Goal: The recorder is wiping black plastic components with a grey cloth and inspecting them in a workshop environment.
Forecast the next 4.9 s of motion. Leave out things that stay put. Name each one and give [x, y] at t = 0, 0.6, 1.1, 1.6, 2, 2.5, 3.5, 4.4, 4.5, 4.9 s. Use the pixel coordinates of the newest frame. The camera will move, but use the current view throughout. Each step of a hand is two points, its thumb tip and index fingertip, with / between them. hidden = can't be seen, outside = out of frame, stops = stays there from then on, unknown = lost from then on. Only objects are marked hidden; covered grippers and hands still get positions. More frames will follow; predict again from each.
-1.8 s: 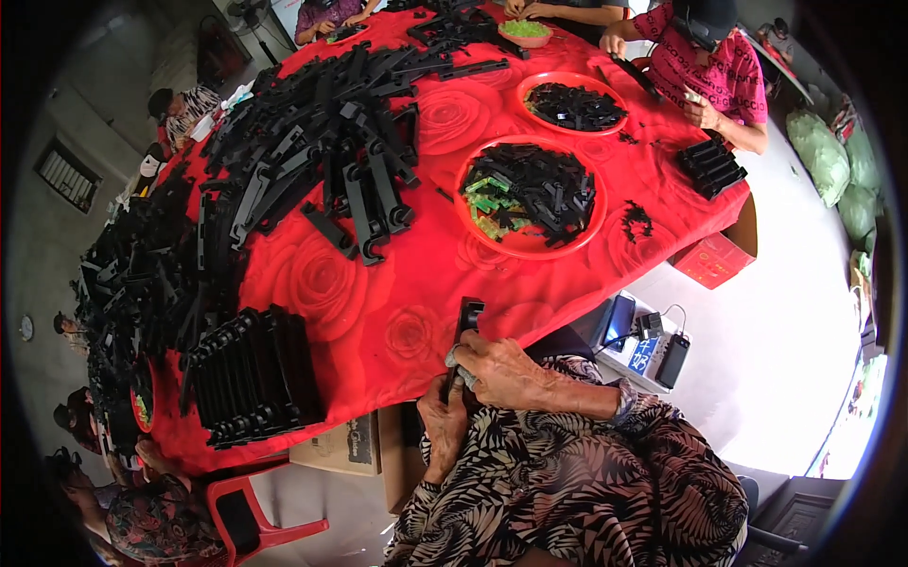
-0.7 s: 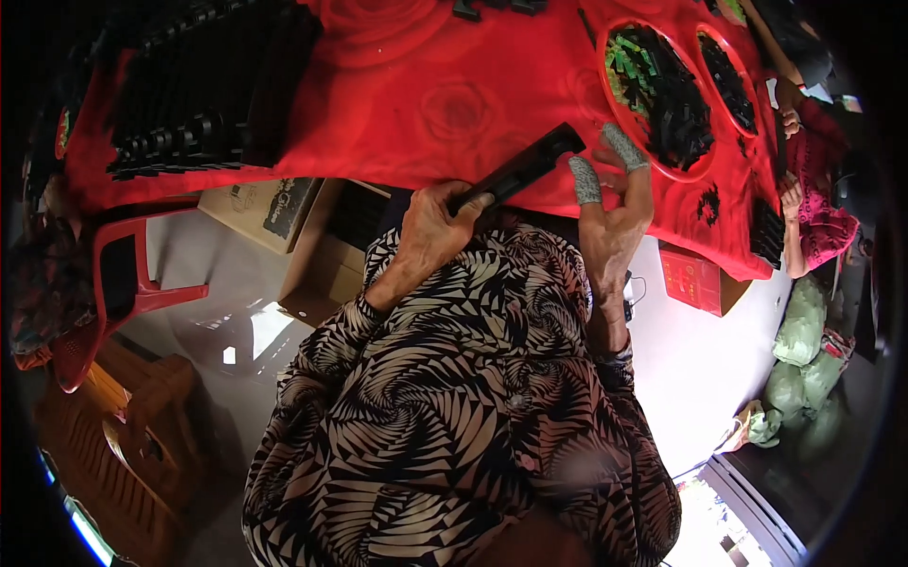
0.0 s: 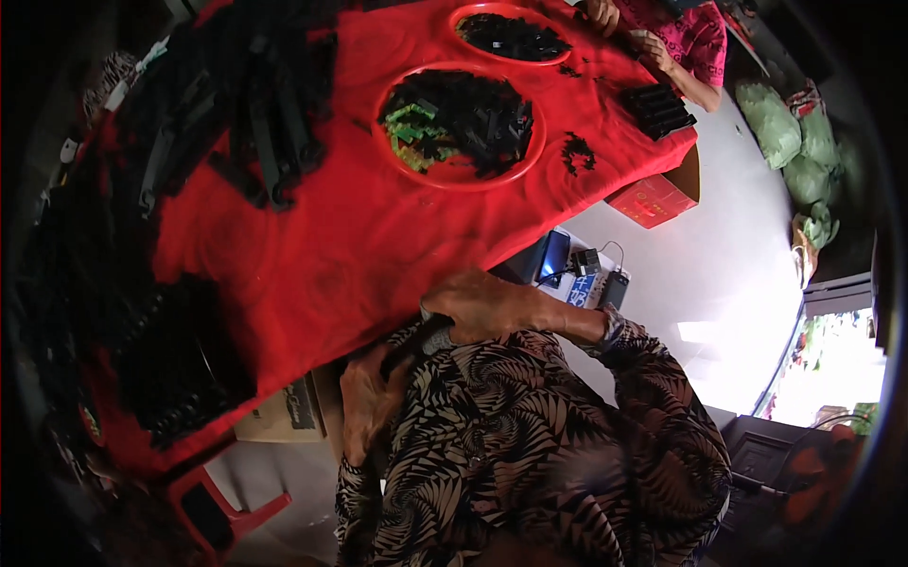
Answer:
black plastic spirit level with green vial: [416, 337] [412, 351] [415, 353] [432, 351] [434, 348] [423, 343] stops
left hand: [404, 360]/[396, 345] [407, 370]/[398, 358] [411, 366]/[402, 351] [415, 371]/[409, 355] [424, 365]/[413, 348] [415, 362]/[400, 352] [417, 361]/[409, 351] [413, 365]/[415, 345] stops
right hand: [453, 332]/[441, 317] [458, 344]/[444, 332] [464, 349]/[450, 331] [469, 344]/[455, 329] [470, 340]/[450, 324] [466, 325]/[448, 322] [458, 337]/[437, 326] [455, 342]/[442, 330] stops

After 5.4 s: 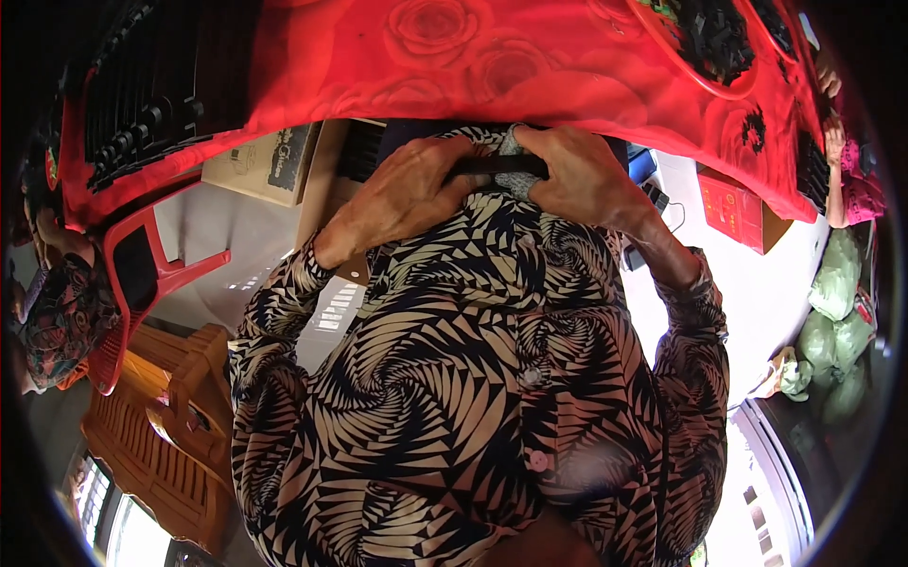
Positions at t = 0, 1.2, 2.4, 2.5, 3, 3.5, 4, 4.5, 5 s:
black plastic spirit level with green vial: [497, 164] [490, 161] [504, 85] [504, 68] outside outside outside [460, 38] [447, 63]
left hand: [472, 181]/[482, 157] [479, 178]/[487, 153] [480, 121]/[468, 127] [484, 103]/[469, 109] [522, 15]/outside [538, 15]/[524, 7] [555, 63]/outside outside outside
right hand: [536, 174]/[527, 151] [539, 176]/[525, 152] [588, 120]/[602, 80] [537, 123]/[549, 80] [543, 4]/outside [559, 5]/outside outside [490, 80]/[480, 63] [466, 104]/[470, 77]

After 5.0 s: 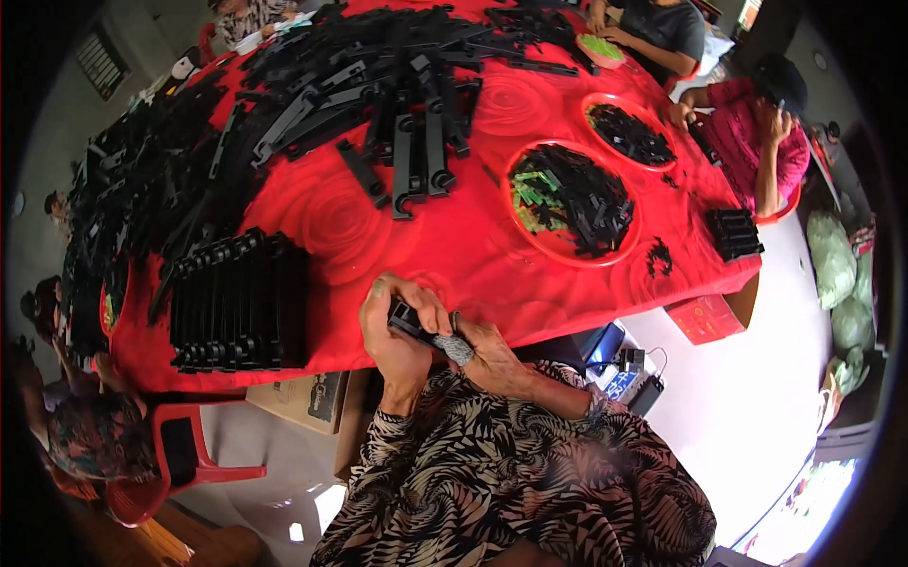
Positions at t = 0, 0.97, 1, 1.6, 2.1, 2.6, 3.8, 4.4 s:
black plastic spirit level with green vial: [430, 332] [430, 345] [430, 345] [431, 337] [438, 340] [450, 355] [417, 314] [417, 320]
left hand: [372, 281]/[407, 301] [377, 310]/[407, 326] [381, 310]/[411, 327] [388, 292]/[413, 313] [420, 306]/[434, 322] [437, 323]/[458, 339] [362, 272]/[373, 277] [362, 285]/[383, 291]
right hand: [448, 351]/[447, 333] [429, 338]/[422, 342] [429, 338]/[422, 343] [441, 344]/[439, 341] [453, 343]/[444, 352] [457, 362]/[456, 364] [467, 336]/[462, 323] [456, 332]/[463, 324]

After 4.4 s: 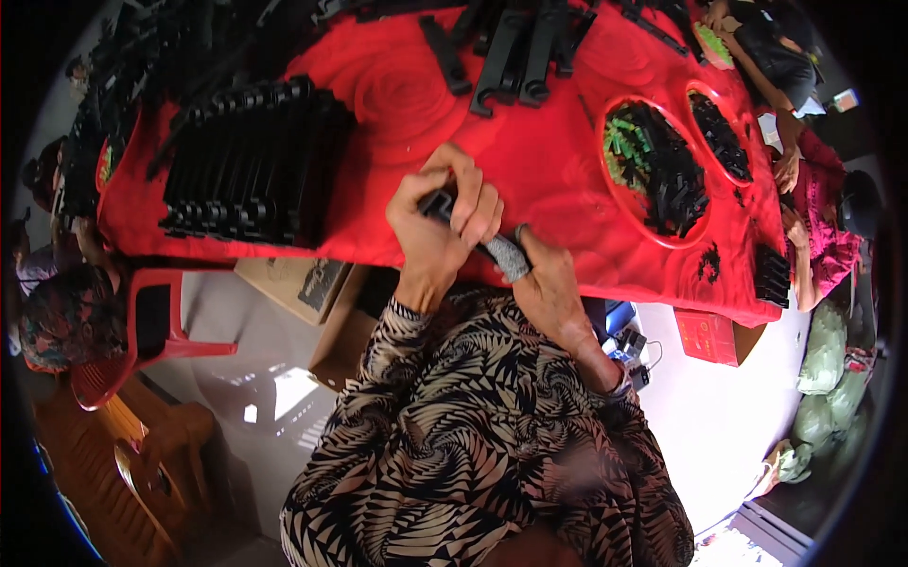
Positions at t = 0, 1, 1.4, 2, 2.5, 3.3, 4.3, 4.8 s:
black plastic spirit level with green vial: [474, 231] [496, 294] [487, 257] [489, 250] [484, 245] [480, 254] [484, 249] [483, 256]
left hand: [429, 171]/[454, 186] [498, 255]/[549, 272] [473, 198]/[505, 220] [464, 179]/[492, 202] [446, 174]/[463, 186] [449, 196]/[478, 211] [435, 171]/[447, 176] [426, 168]/[430, 164]
right hand: [504, 257]/[515, 250] [499, 287]/[492, 279] [495, 270]/[487, 280] [510, 262]/[495, 280] [513, 277]/[496, 273] [495, 277]/[495, 277] [543, 289]/[506, 249] [526, 260]/[497, 243]

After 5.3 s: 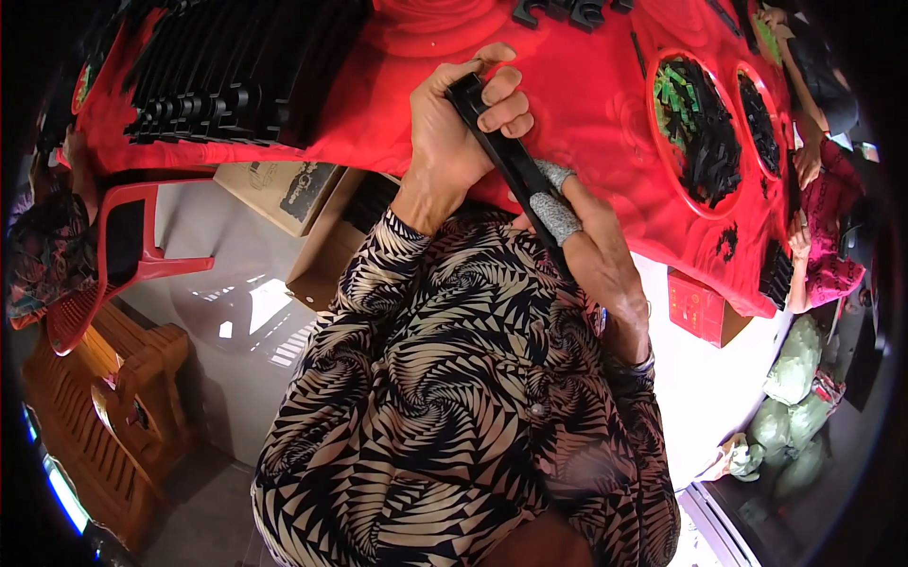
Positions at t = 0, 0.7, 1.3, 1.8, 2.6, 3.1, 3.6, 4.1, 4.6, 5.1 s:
black plastic spirit level with green vial: [511, 160] [505, 155] [510, 160] [517, 181] [549, 227] [537, 166] [527, 109] [513, 118] [497, 114] [512, 122]
left hand: [475, 63]/[502, 55] [450, 60]/[495, 48] [480, 81]/[527, 72] [509, 110]/[553, 113] [511, 152]/[520, 178] [485, 131]/[531, 184] [473, 103]/[532, 146] [460, 124]/[532, 164] [449, 137]/[474, 138] [456, 145]/[490, 129]
right hand: [551, 214]/[532, 175] [558, 178]/[535, 149] [530, 184]/[514, 175] [523, 202]/[509, 205] [549, 242]/[554, 154] [621, 181]/[646, 117] [530, 153]/[544, 102] [513, 200]/[534, 129] [522, 199]/[552, 147] [518, 206]/[541, 158]

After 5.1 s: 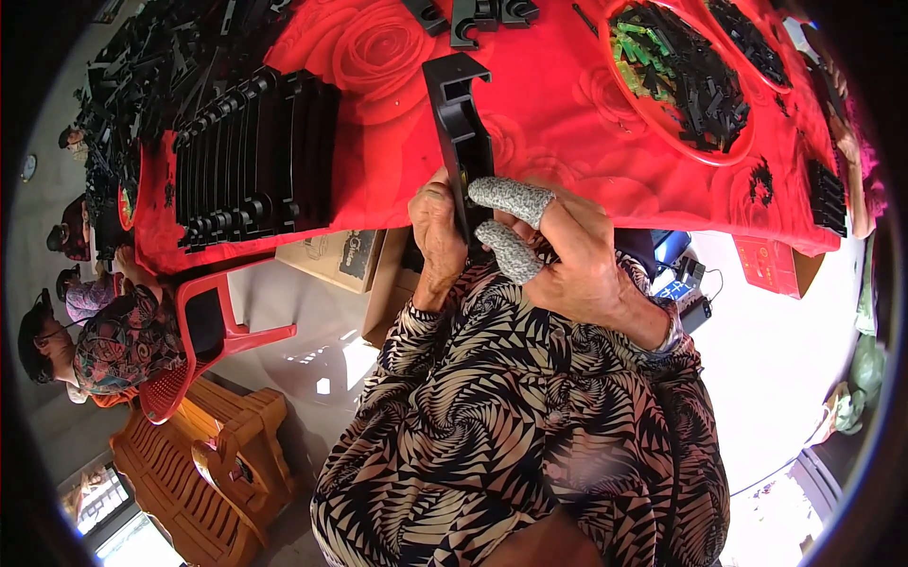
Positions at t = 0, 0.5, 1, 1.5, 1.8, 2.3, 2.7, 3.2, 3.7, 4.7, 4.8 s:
black plastic spirit level with green vial: [465, 156] [464, 153] [461, 166] [539, 183] [559, 205] [566, 212] [563, 208] [560, 238] [548, 226] [494, 173] [494, 172]
left hand: [428, 194]/[465, 163] [428, 177]/[479, 175] [423, 180]/[465, 181] [523, 246]/[476, 167] [540, 258]/[503, 182] [541, 256]/[521, 215] [545, 250]/[522, 211] [549, 283]/[544, 223] [543, 272]/[525, 222] [465, 188]/[514, 199] [469, 192]/[515, 198]
right hand: [493, 231]/[484, 185] [500, 237]/[492, 221] [512, 236]/[493, 206] [563, 271]/[542, 228] [586, 283]/[566, 224] [567, 274]/[558, 244] [573, 245]/[557, 233] [618, 273]/[573, 275] [595, 250]/[560, 278] [514, 198]/[514, 155] [498, 204]/[504, 160]

